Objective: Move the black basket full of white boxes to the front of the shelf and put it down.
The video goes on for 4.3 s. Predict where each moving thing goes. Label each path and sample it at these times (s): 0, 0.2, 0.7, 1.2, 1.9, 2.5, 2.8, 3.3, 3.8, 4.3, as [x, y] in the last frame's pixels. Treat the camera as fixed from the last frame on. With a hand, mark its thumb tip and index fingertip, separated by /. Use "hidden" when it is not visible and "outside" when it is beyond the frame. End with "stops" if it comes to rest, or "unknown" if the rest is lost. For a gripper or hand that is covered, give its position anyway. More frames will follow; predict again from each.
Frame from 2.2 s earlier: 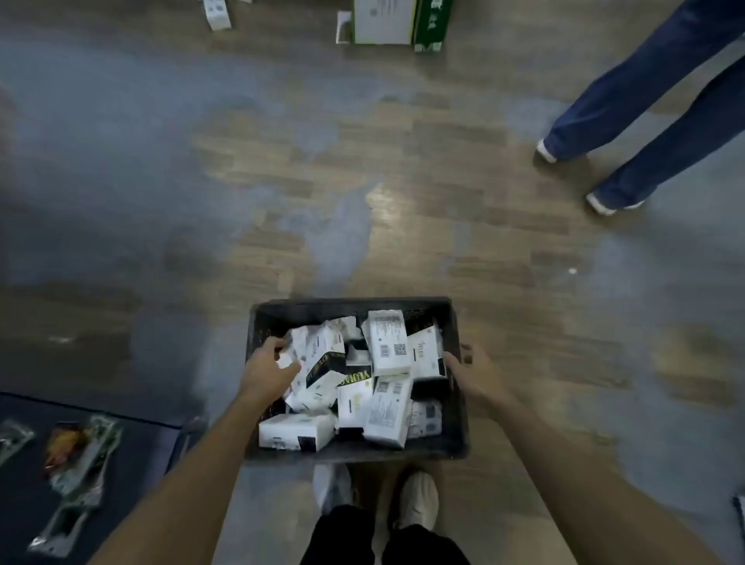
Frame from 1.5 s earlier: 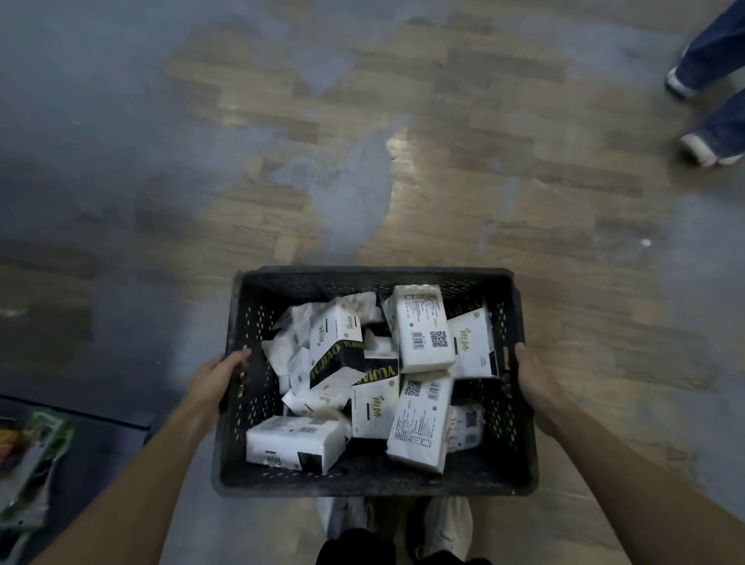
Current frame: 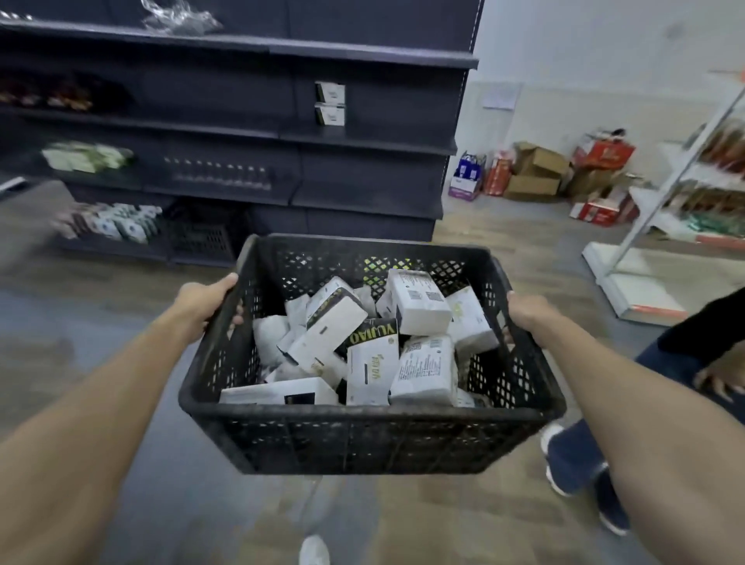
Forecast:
black plastic basket: [372, 355] [377, 310] [406, 246] [408, 223] [408, 238] [404, 250] [400, 251] [411, 251] stops
left hand: [238, 276]/[240, 304] [268, 234]/[267, 256] [327, 188]/[326, 204] [345, 188]/[346, 201] [357, 208]/[357, 218] [353, 221]/[354, 231] [350, 222]/[351, 232] [360, 221]/[363, 229] stops
right hand: [509, 291]/[504, 321] [492, 253]/[487, 276] [484, 204]/[482, 222] [467, 192]/[463, 205] [457, 212]/[452, 221] [450, 224]/[445, 234] [446, 225]/[441, 233] [458, 226]/[453, 236] stops

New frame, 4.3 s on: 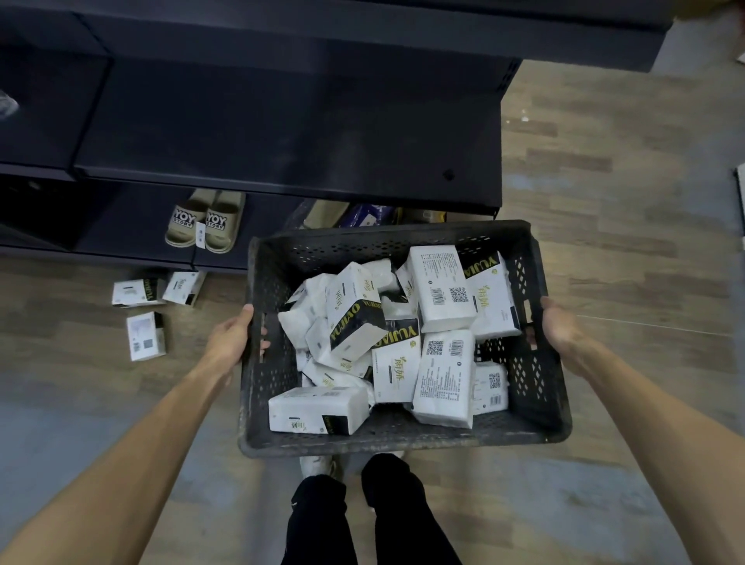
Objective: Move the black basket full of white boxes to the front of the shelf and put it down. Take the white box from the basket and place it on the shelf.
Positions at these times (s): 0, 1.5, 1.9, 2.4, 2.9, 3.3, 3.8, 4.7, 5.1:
white and black tissue box: [354, 310] [355, 303] [371, 301] [353, 313] [204, 219] outside outside outside outside
left hand: [249, 305]/[264, 329] [372, 313]/[319, 324] [367, 342]/[331, 316] [315, 362]/[317, 287] [78, 282]/[30, 165] outside outside outside outside
right hand: [545, 300]/[523, 318] [422, 319]/[433, 300] [414, 311]/[421, 277] [381, 351]/[365, 273] [182, 278]/[148, 181] outside outside outside outside

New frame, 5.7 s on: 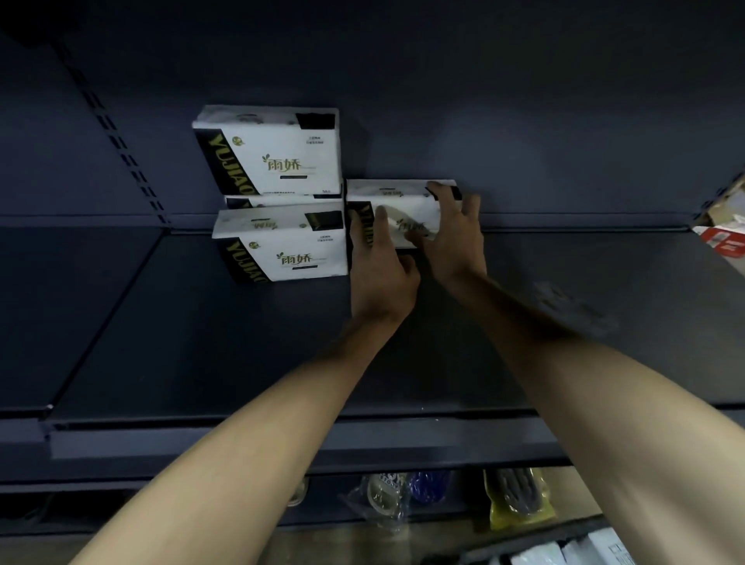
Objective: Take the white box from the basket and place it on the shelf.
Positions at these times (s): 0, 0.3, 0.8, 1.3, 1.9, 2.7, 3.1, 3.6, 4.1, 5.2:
white and black tissue box: [609, 548] [609, 548] [609, 548] [609, 548] [609, 548] [609, 548] [609, 548] outside outside outside
left hand: [400, 255]/[377, 204] [397, 253]/[376, 203] [373, 274]/[370, 227] [178, 363]/[185, 293] [21, 527]/[45, 425] outside outside outside outside outside
right hand: [409, 231]/[430, 183] [409, 224]/[425, 180] [413, 240]/[435, 179] [276, 324]/[302, 269] [124, 502]/[167, 416] outside outside outside outside outside

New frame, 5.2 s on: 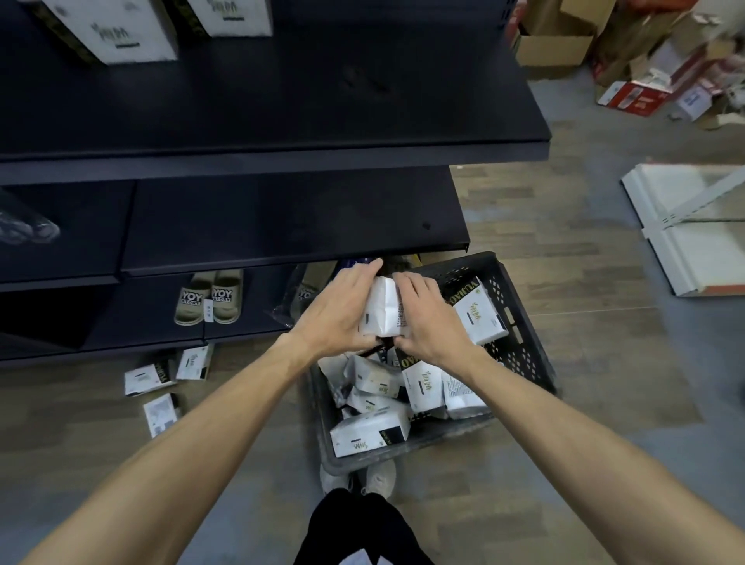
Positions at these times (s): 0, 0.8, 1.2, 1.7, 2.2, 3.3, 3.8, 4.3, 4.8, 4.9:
white and black tissue box: [383, 306] [369, 301] [372, 282] [368, 237] [338, 248] [86, 193] [150, 94] outside outside outside
left hand: [382, 337]/[378, 264] [342, 338]/[344, 274] [339, 317]/[344, 254] [352, 281]/[325, 216] [321, 262]/[314, 213] [55, 217]/[24, 157] [106, 101]/[83, 42] outside outside outside
right hand: [394, 338]/[394, 277] [389, 336]/[395, 258] [400, 319]/[405, 236] [415, 277]/[419, 202] [382, 263]/[387, 186] [119, 212]/[103, 115] [191, 110]/[196, 49] outside outside outside

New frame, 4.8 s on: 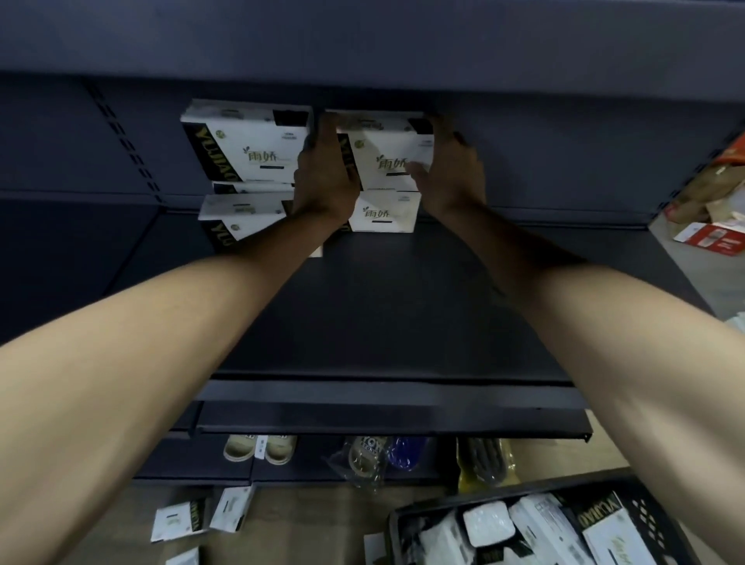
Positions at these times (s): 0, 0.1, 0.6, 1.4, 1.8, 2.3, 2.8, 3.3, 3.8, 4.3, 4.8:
white and black tissue box: [247, 222] [247, 222] [247, 222] [269, 225] [271, 228] [443, 243] [477, 223] [464, 208] stops
left hand: [344, 168]/[333, 111] [344, 176]/[334, 115] [363, 196]/[357, 150] [237, 243]/[234, 194] [237, 243]/[223, 201] [409, 263]/[406, 218] [461, 239]/[447, 209] [462, 247]/[450, 203] [465, 266]/[454, 225] [516, 345]/[501, 297] outside
right hand: [411, 164]/[431, 112] [409, 160]/[427, 111] [400, 161]/[421, 112] [325, 235]/[334, 191] [296, 241]/[303, 198] [469, 254]/[484, 216] [512, 224]/[526, 197] [498, 213]/[511, 188] [508, 231]/[528, 198] [586, 340]/[590, 294] outside

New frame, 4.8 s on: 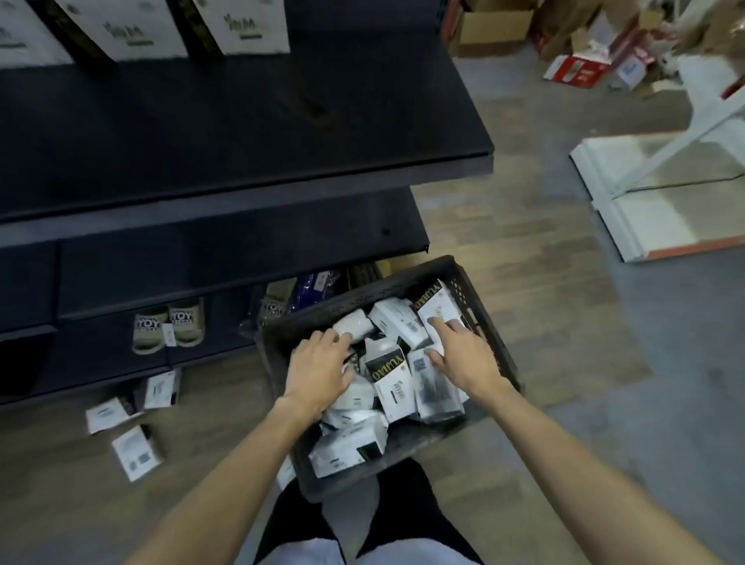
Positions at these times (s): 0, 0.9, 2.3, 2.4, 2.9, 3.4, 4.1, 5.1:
white and black tissue box: [390, 382] [396, 382] [357, 303] [360, 284] [374, 170] [314, 76] outside outside
left hand: [354, 363]/[349, 337] [370, 388]/[362, 355] [340, 324]/[323, 288] [346, 300]/[327, 267] [349, 177]/[331, 133] [285, 89]/[264, 40] outside outside
right hand: [427, 348]/[431, 320] [403, 366]/[389, 336] [380, 305]/[370, 272] [386, 284]/[379, 252] [409, 166]/[405, 136] [352, 74]/[350, 39] [287, 2]/outside outside

